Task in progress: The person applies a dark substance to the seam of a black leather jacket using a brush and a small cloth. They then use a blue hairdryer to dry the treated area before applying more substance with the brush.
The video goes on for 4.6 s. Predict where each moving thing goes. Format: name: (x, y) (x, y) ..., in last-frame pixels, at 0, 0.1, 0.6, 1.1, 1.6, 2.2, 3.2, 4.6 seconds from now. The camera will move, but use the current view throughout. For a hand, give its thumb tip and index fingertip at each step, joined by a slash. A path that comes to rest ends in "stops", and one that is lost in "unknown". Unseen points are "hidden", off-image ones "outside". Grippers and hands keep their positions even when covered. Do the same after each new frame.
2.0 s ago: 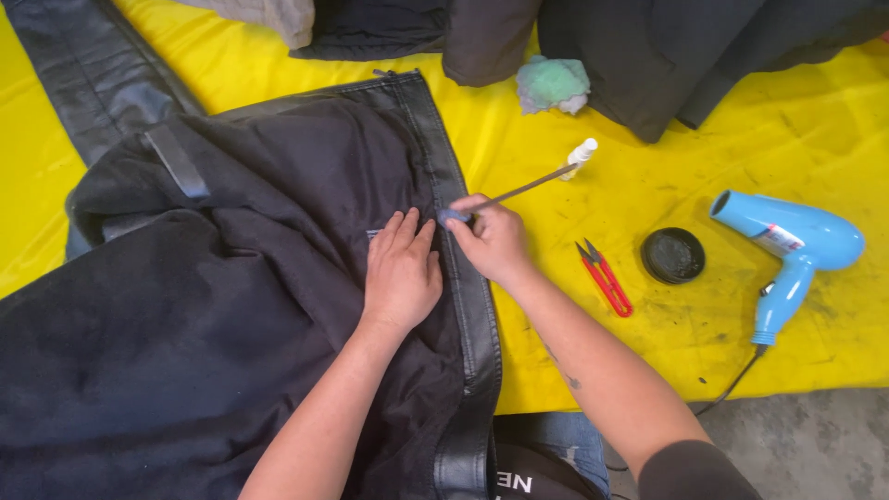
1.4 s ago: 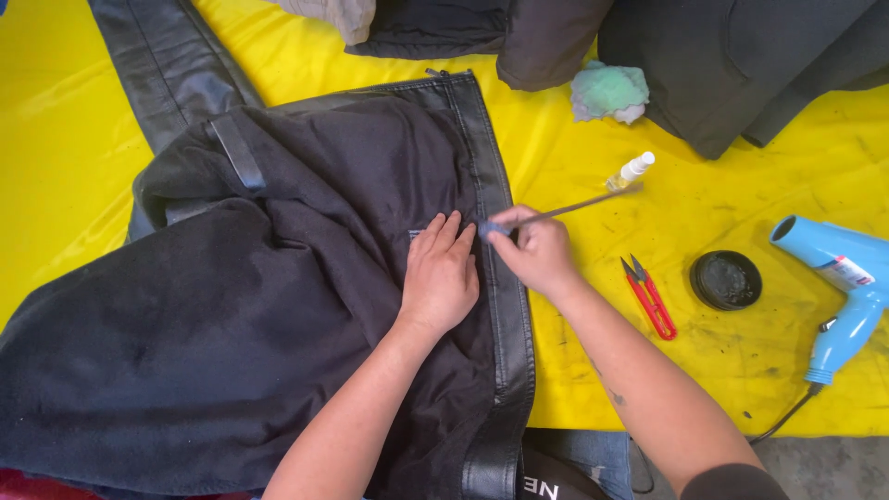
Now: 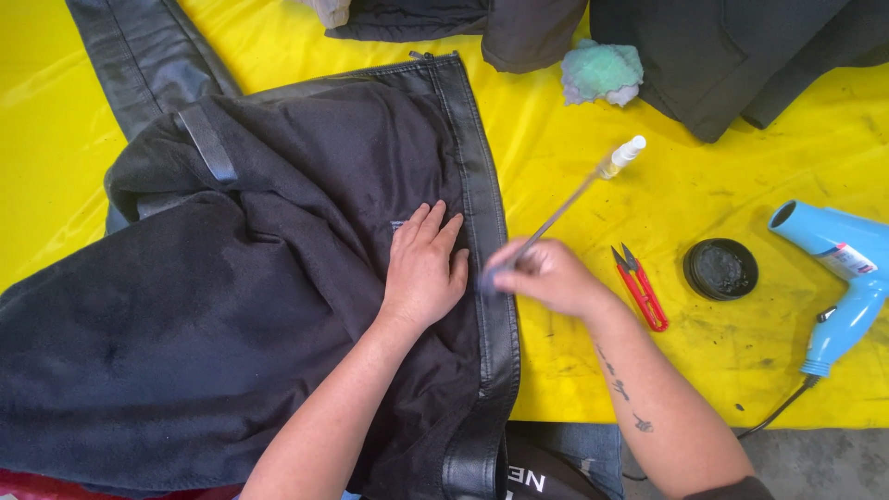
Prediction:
thin brush stick with small blue-grey cloth: (536, 236) (563, 214) (566, 212) (582, 204) (834, 273) (828, 273) (568, 171) (565, 187)
left hand: (460, 253)/(459, 219) (460, 254)/(458, 220) (464, 258)/(459, 222) (505, 321)/(485, 280) (534, 343)/(506, 280) (502, 347)/(490, 352) (454, 254)/(452, 223) (456, 254)/(453, 222)
right hand: (496, 282)/(486, 269) (497, 260)/(490, 245) (496, 248)/(493, 232) (520, 246)/(520, 230) (733, 242)/(745, 236) (729, 263)/(741, 262) (493, 211)/(501, 200) (486, 234)/(490, 226)

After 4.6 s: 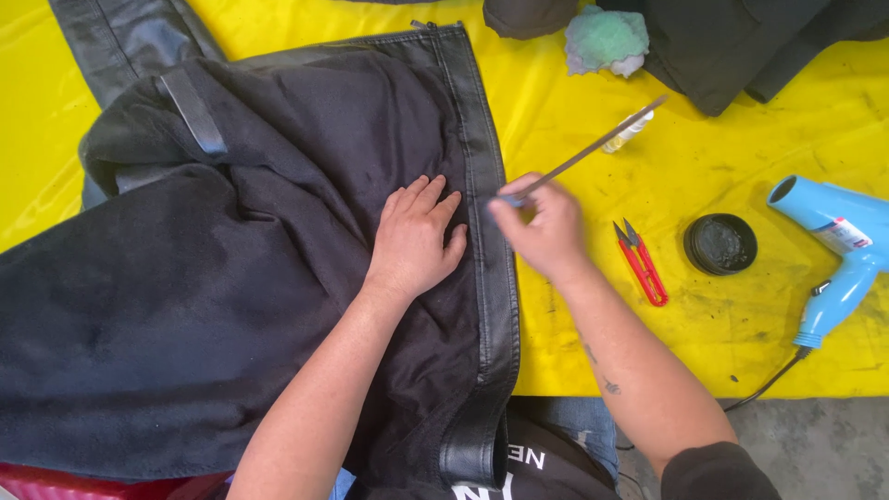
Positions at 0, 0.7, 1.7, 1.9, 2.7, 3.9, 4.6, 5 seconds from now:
thin brush stick with small blue-grey cloth: (575, 158) (563, 152) (588, 171) (534, 201) (515, 218) (593, 177) (573, 183) (559, 194)
right hand: (492, 207)/(496, 199) (494, 217)/(503, 207) (509, 226)/(514, 216) (485, 253)/(484, 246) (488, 289)/(485, 260) (517, 229)/(526, 217) (502, 223)/(510, 220) (493, 233)/(498, 229)

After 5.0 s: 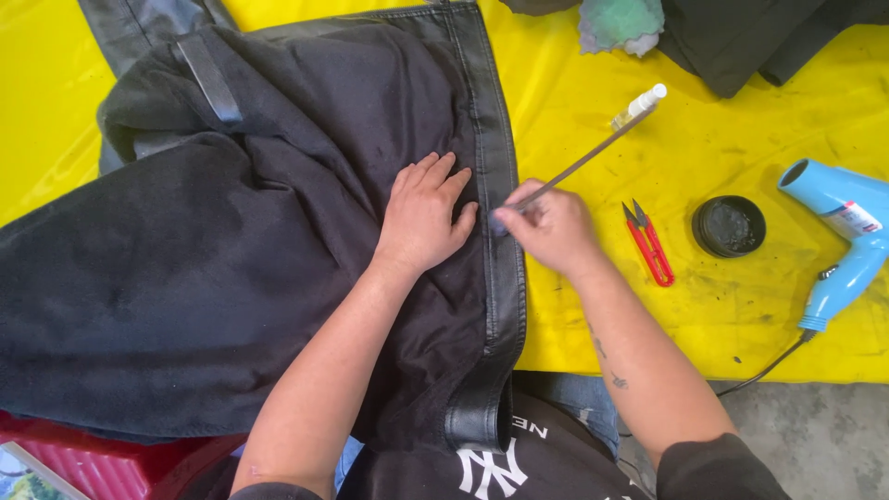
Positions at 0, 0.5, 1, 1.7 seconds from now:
thin brush stick with small blue-grey cloth: (569, 171) (589, 160) (589, 125) (545, 147)
right hand: (503, 210)/(508, 205) (516, 187)/(520, 185) (516, 162)/(525, 161) (489, 162)/(497, 160)

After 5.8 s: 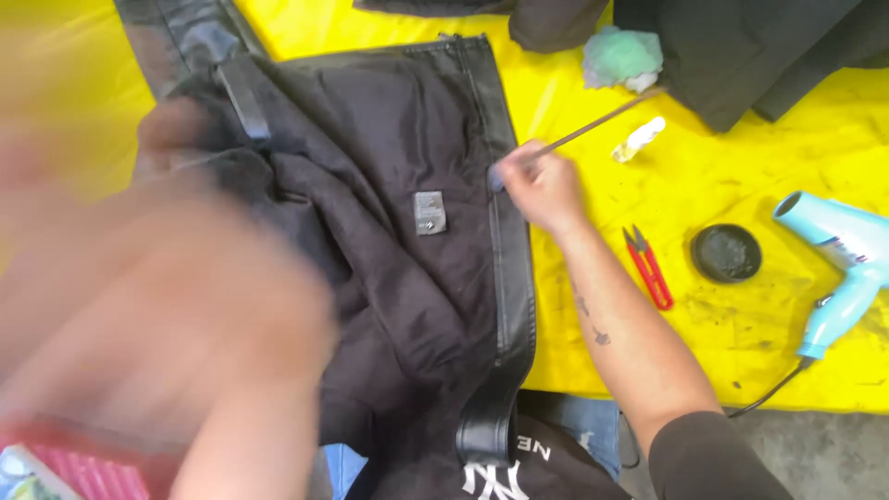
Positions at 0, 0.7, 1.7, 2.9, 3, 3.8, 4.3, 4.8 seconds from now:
thin brush stick with small blue-grey cloth: (569, 137) (589, 129) (574, 128) (558, 214) (552, 219) (594, 222) (599, 242) (602, 254)
left hand: (338, 150)/(331, 85) (475, 150)/(474, 124) (511, 227)/(494, 182) (484, 207)/(487, 181) stops
right hand: (505, 161)/(512, 165) (517, 135)/(516, 132) (509, 142)/(510, 142) (514, 256)/(507, 256) (513, 270)/(508, 270) (523, 247)/(521, 243) (525, 254)/(524, 250) (521, 267)/(518, 261)

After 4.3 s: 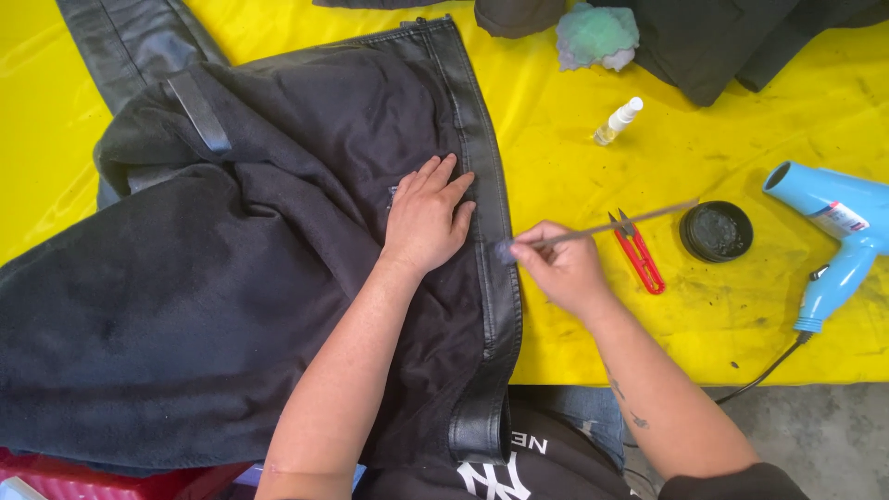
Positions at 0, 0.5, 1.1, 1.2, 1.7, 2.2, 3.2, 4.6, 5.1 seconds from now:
thin brush stick with small blue-grey cloth: (589, 232) (592, 244) (581, 242) (574, 252) (594, 237) (594, 233) (594, 231) (589, 236) (591, 247)
left hand: (471, 205)/(470, 178) (470, 207)/(471, 179) (472, 208)/(472, 180) (472, 208)/(471, 180) (472, 207)/(471, 180) (473, 206)/(469, 177) (471, 208)/(468, 179) (450, 194)/(446, 194) (445, 151)/(444, 140)
right hand: (514, 249)/(512, 245) (509, 263)/(506, 257) (504, 256)/(498, 253) (501, 258)/(496, 254) (520, 243)/(514, 243) (524, 239)/(515, 250) (524, 240)/(514, 251) (523, 247)/(514, 252) (524, 244)/(516, 237)

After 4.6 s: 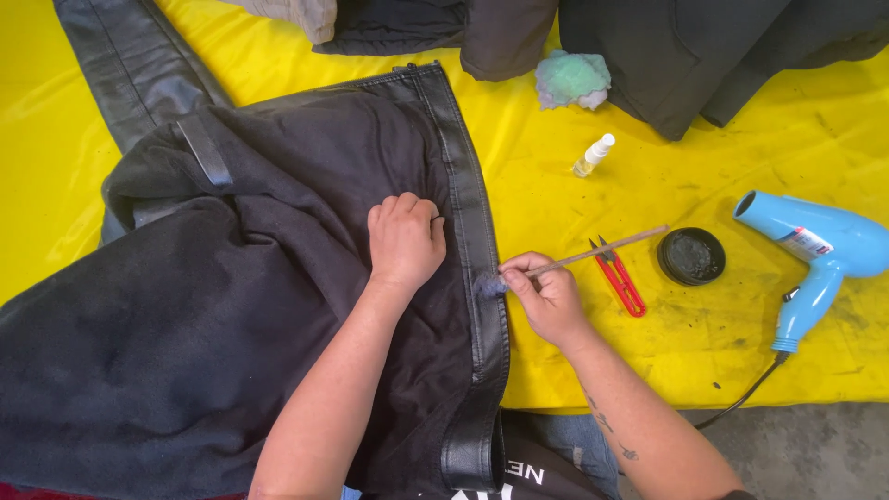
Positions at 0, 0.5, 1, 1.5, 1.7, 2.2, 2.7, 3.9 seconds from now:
thin brush stick with small blue-grey cloth: (567, 261) (569, 272) (563, 262) (535, 222) (526, 232) (524, 226) (520, 229) (517, 235)
left hand: (438, 223)/(434, 223) (432, 183)/(430, 173) (492, 305)/(472, 231) (495, 313)/(473, 232) (498, 313)/(474, 231) (488, 284)/(471, 233) (459, 262)/(467, 233) (455, 256)/(466, 234)
right hand: (506, 272)/(498, 277) (507, 270)/(500, 262) (501, 278)/(503, 257) (492, 250)/(488, 245) (491, 270)/(485, 271) (491, 270)/(484, 269) (490, 279)/(481, 280) (489, 281)/(477, 280)

